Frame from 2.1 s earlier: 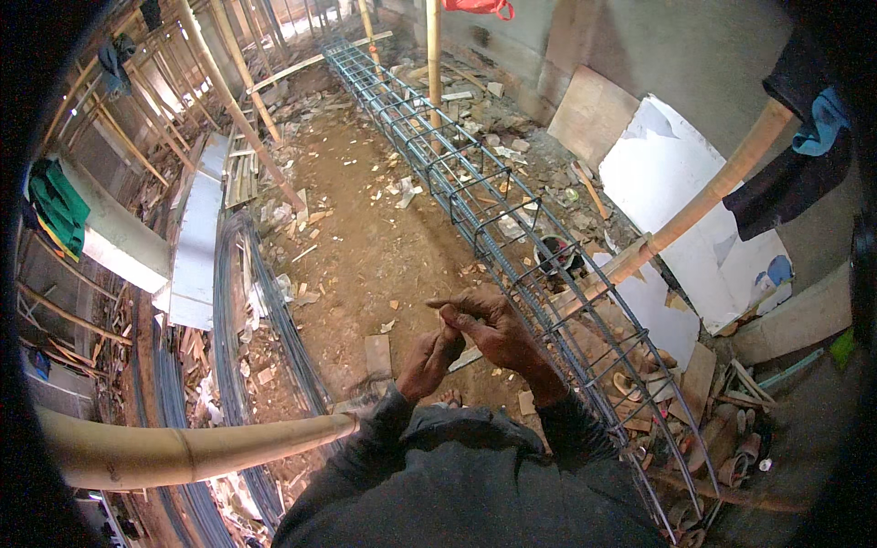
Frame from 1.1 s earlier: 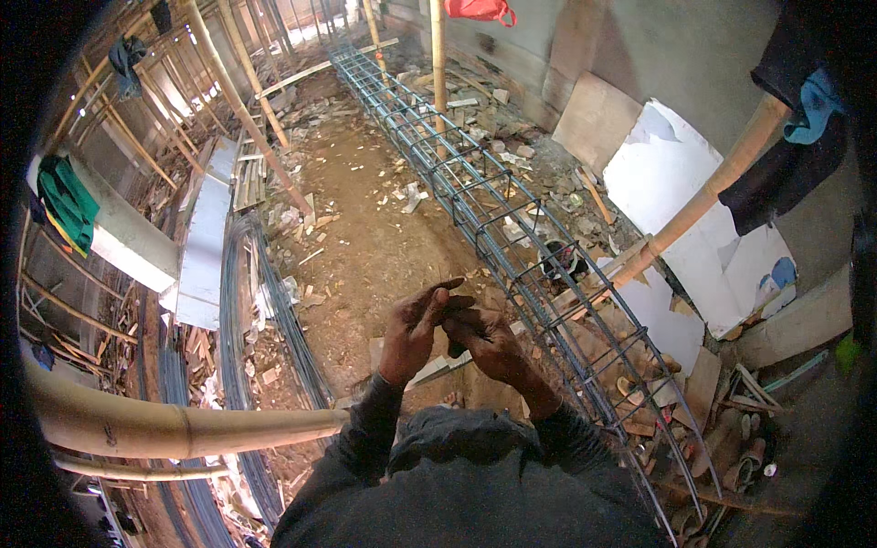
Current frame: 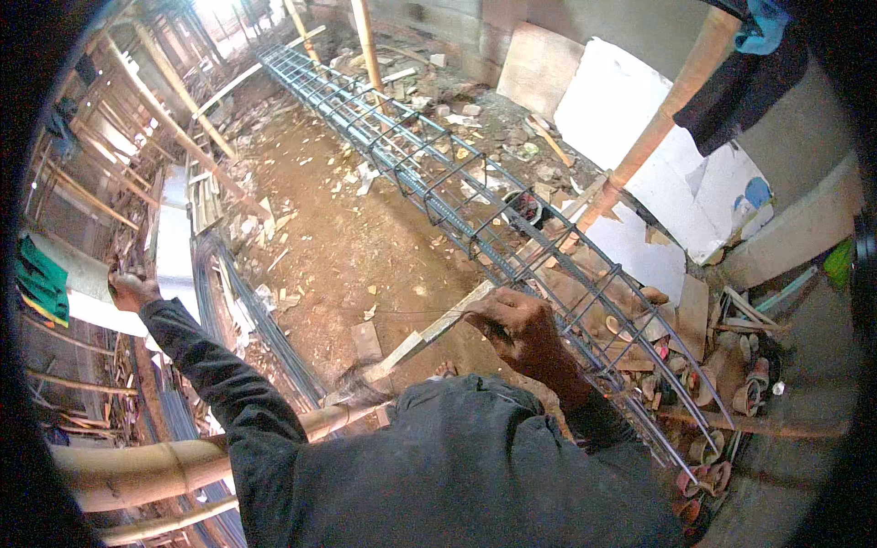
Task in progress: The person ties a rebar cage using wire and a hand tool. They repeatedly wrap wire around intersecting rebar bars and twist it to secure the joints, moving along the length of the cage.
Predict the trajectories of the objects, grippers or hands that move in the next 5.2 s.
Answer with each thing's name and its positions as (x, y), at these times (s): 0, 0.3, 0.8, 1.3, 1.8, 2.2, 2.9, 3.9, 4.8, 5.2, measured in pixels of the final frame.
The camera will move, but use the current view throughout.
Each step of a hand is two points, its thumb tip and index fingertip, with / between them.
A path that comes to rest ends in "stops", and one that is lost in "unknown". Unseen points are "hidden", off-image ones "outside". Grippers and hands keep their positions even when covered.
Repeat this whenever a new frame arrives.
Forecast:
thin steel tie wire: (391, 312) (376, 296) (474, 318) (457, 319) (452, 289) (470, 289) (471, 282) (568, 315) (665, 289) (641, 285)
left hand: (119, 260)/(121, 253) (315, 228)/(324, 222) (478, 291)/(493, 301) (462, 307)/(469, 307) (452, 286)/(460, 283) (455, 302)/(466, 287) (468, 286)/(477, 288) (512, 333)/(505, 348) (548, 310)/(537, 307) (515, 314)/(500, 312)
right hand: (474, 326)/(474, 315) (439, 362)/(445, 351) (420, 382)/(425, 368) (409, 386)/(405, 374) (455, 294)/(458, 292) (488, 271)/(488, 274) (483, 281)/(477, 281) (655, 275)/(640, 275) (759, 249)/(751, 243) (740, 263)/(735, 260)

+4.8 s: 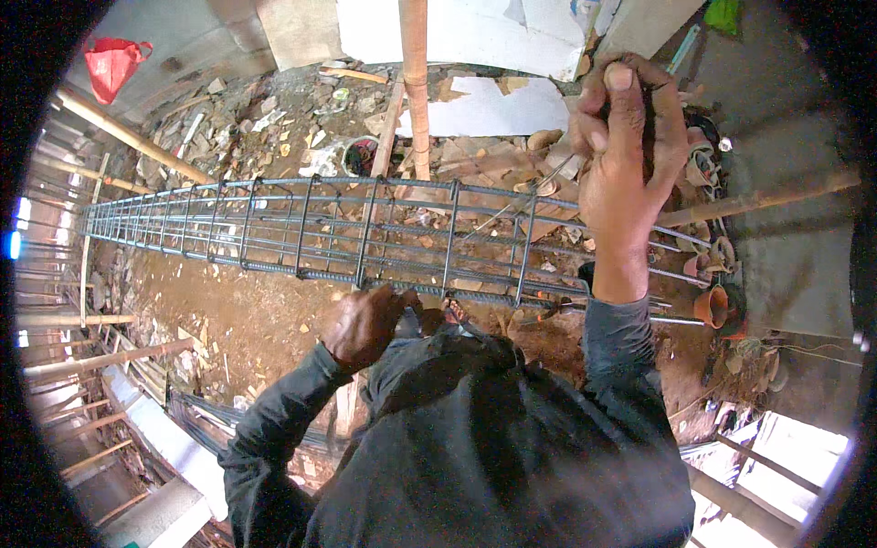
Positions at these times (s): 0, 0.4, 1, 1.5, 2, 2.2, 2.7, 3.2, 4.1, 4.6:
thin steel tie wire: (504, 210) (469, 224) (404, 240) (443, 256) (462, 244) (455, 246) (466, 241) (468, 237) (450, 237) (446, 231)
left hand: (403, 301)/(392, 303) (371, 336)/(362, 338) (396, 256)/(401, 242) (419, 278)/(427, 272) (441, 265)/(452, 264) (442, 262)/(448, 259) (453, 265)/(461, 253) (455, 253)/(458, 253) (460, 246)/(452, 255) (445, 232)/(446, 235)
right hand: (623, 73)/(603, 69) (601, 103)/(591, 101) (407, 223)/(411, 218) (463, 239)/(467, 231) (475, 230)/(480, 225) (470, 229)/(479, 229) (468, 223)/(490, 223) (477, 228)/(484, 219) (448, 217)/(455, 213) (454, 215)/(453, 207)

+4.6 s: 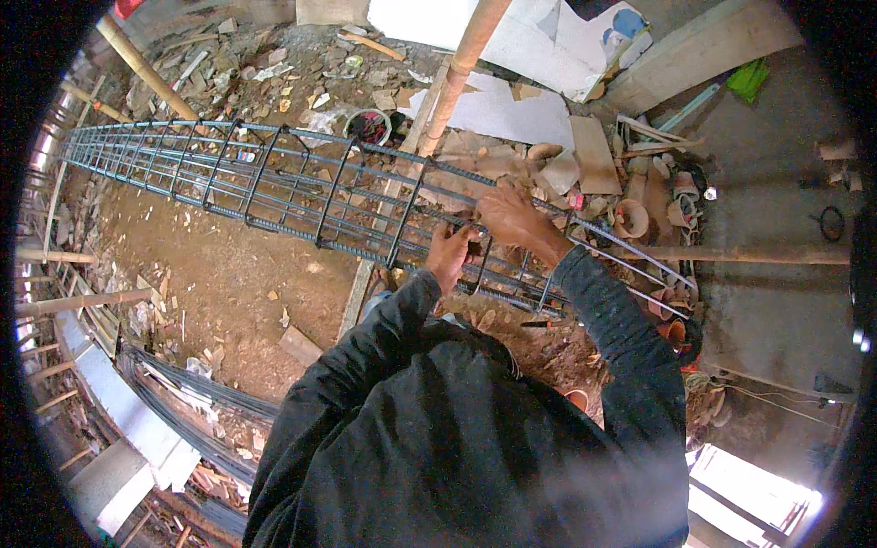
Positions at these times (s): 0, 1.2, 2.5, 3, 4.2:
thin steel tie wire: (474, 226) (489, 240) (514, 218) (494, 209) (500, 234)
pincers with black and orange handles: (545, 316) (545, 316) (545, 316) (545, 316) (562, 334)
left hand: (475, 227)/(473, 229) (472, 236)/(480, 243) (545, 221)/(542, 211) (475, 188)/(472, 171) (352, 223)/(349, 220)
right hand: (485, 212)/(484, 204) (493, 262)/(492, 242) (488, 244)/(488, 234) (509, 244)/(514, 245) (548, 350)/(551, 344)

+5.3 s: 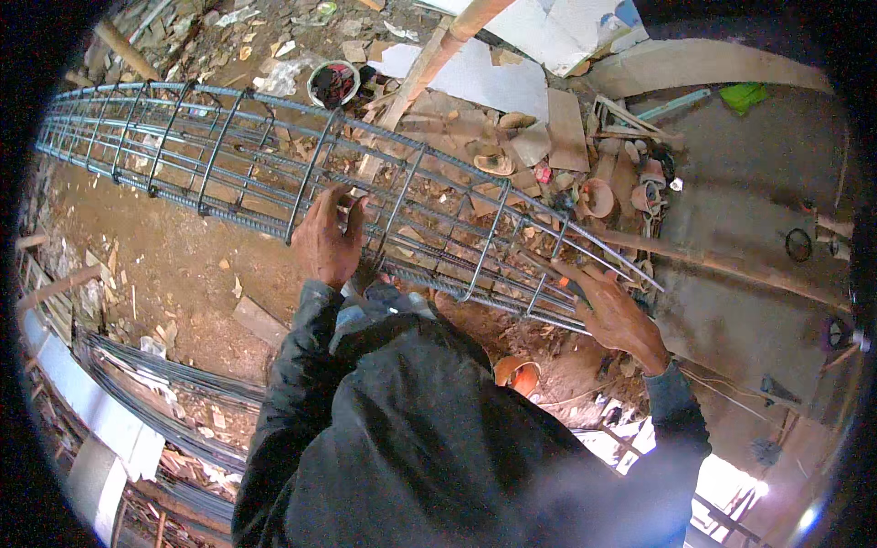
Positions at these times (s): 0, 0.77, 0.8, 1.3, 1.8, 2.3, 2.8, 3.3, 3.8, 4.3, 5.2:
thin steel tie wire: (504, 247) (493, 251) (492, 252) (494, 243) (504, 240) (496, 240) (490, 241) (487, 242) (490, 242) (489, 248) (498, 241)
pincers with black and orange handles: (560, 279) (548, 271) (547, 273) (553, 257) (556, 258) (554, 267) (549, 270) (541, 270) (542, 273) (545, 276) (550, 277)
left hand: (361, 203)/(347, 192) (366, 209)/(351, 200) (366, 208)/(351, 200) (365, 204)/(353, 199) (364, 205)/(354, 203) (365, 205)/(355, 204) (366, 203)/(350, 189) (371, 267)/(387, 181) (369, 268)/(390, 191) stops
right hand: (581, 303)/(561, 263) (568, 290)/(554, 261) (562, 292)/(551, 260) (584, 286)/(583, 236) (571, 278)/(573, 247) (580, 289)/(575, 259) (567, 291)/(568, 274) (556, 292)/(548, 276) (551, 294)/(549, 278) (567, 321)/(563, 274) (577, 304)/(572, 275)

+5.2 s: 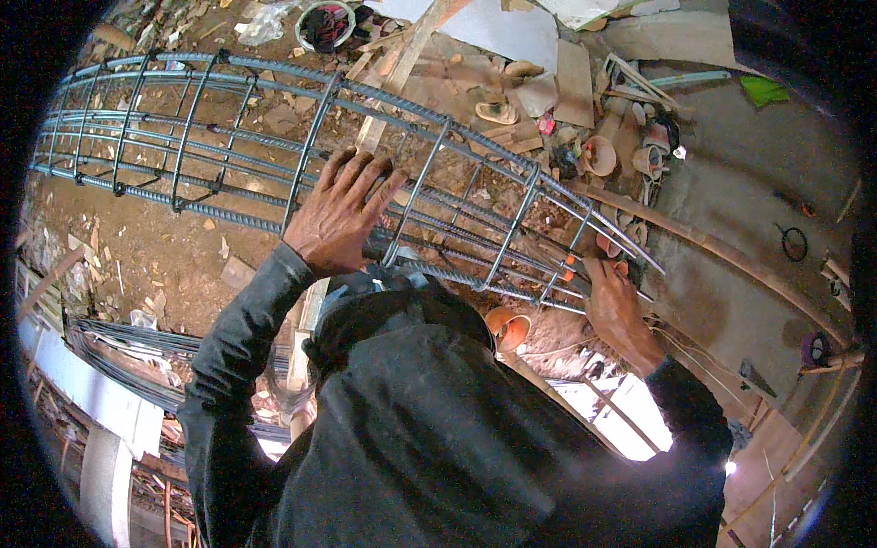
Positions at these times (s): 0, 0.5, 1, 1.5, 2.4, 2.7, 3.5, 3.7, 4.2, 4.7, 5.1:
thin steel tie wire: (521, 230) (525, 235) (529, 234) (526, 229) (525, 236) (525, 233) (523, 246) (487, 256) (514, 177) (451, 209) (440, 219)
pincers with black and orange handles: (569, 267) (569, 276) (567, 282) (573, 273) (574, 265) (576, 262) (568, 261) (531, 233) (529, 233) (548, 237) (537, 232)
left hand: (372, 254)/(402, 166) (376, 256)/(404, 167) (375, 247)/(404, 167) (373, 227)/(405, 165) (377, 253)/(404, 164) (375, 254)/(403, 164) (418, 268)/(398, 172) (503, 238)/(482, 209) (495, 175)/(498, 175) (430, 177)/(434, 188) (439, 195)/(435, 198)
right hand: (590, 293)/(589, 264) (570, 299)/(567, 281) (574, 331)/(571, 275) (583, 298)/(576, 286) (595, 310)/(605, 249) (593, 291)/(600, 246) (569, 293)/(562, 275) (535, 270)/(534, 253) (525, 277)/(514, 235) (523, 265)/(562, 238) (495, 281)/(548, 237)

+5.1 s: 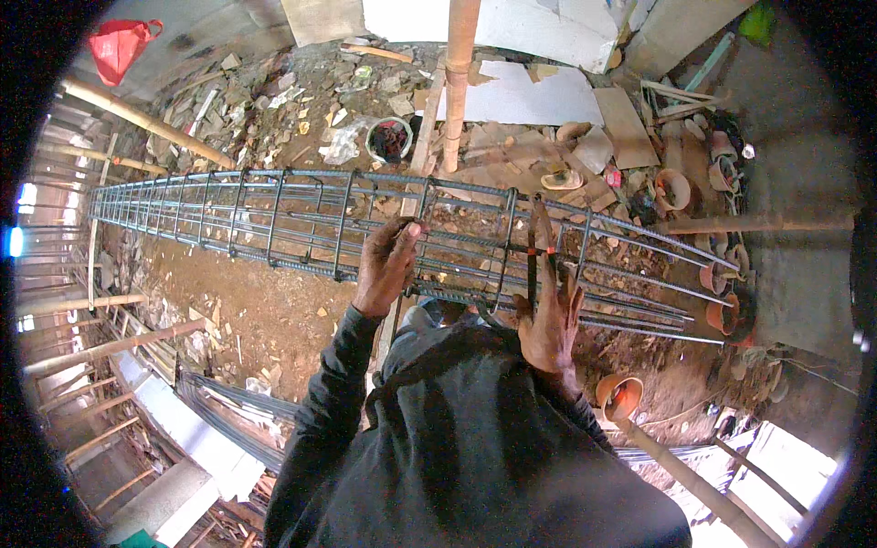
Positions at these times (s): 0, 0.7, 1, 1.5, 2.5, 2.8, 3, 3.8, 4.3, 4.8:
thin steel tie wire: (428, 247) (466, 290) (470, 302) (410, 281) (403, 218) (409, 215) (422, 215) stops
left hand: (416, 227)/(425, 234) (463, 298)/(474, 306) (464, 312)/(468, 306) (377, 291)/(377, 284) (411, 238)/(411, 238) (413, 250)/(415, 243) (423, 239)/(423, 243) (420, 240)/(423, 244) (415, 241)/(420, 243) (409, 242)/(415, 235)
right hand: (521, 309)/(552, 252) (475, 285)/(466, 278) (475, 289)/(468, 285) (450, 273)/(448, 258) (422, 200)/(414, 204) (419, 193)/(416, 192) (427, 194)/(426, 192) (430, 188)/(419, 182) (430, 191)/(425, 171) (427, 190)/(423, 172)

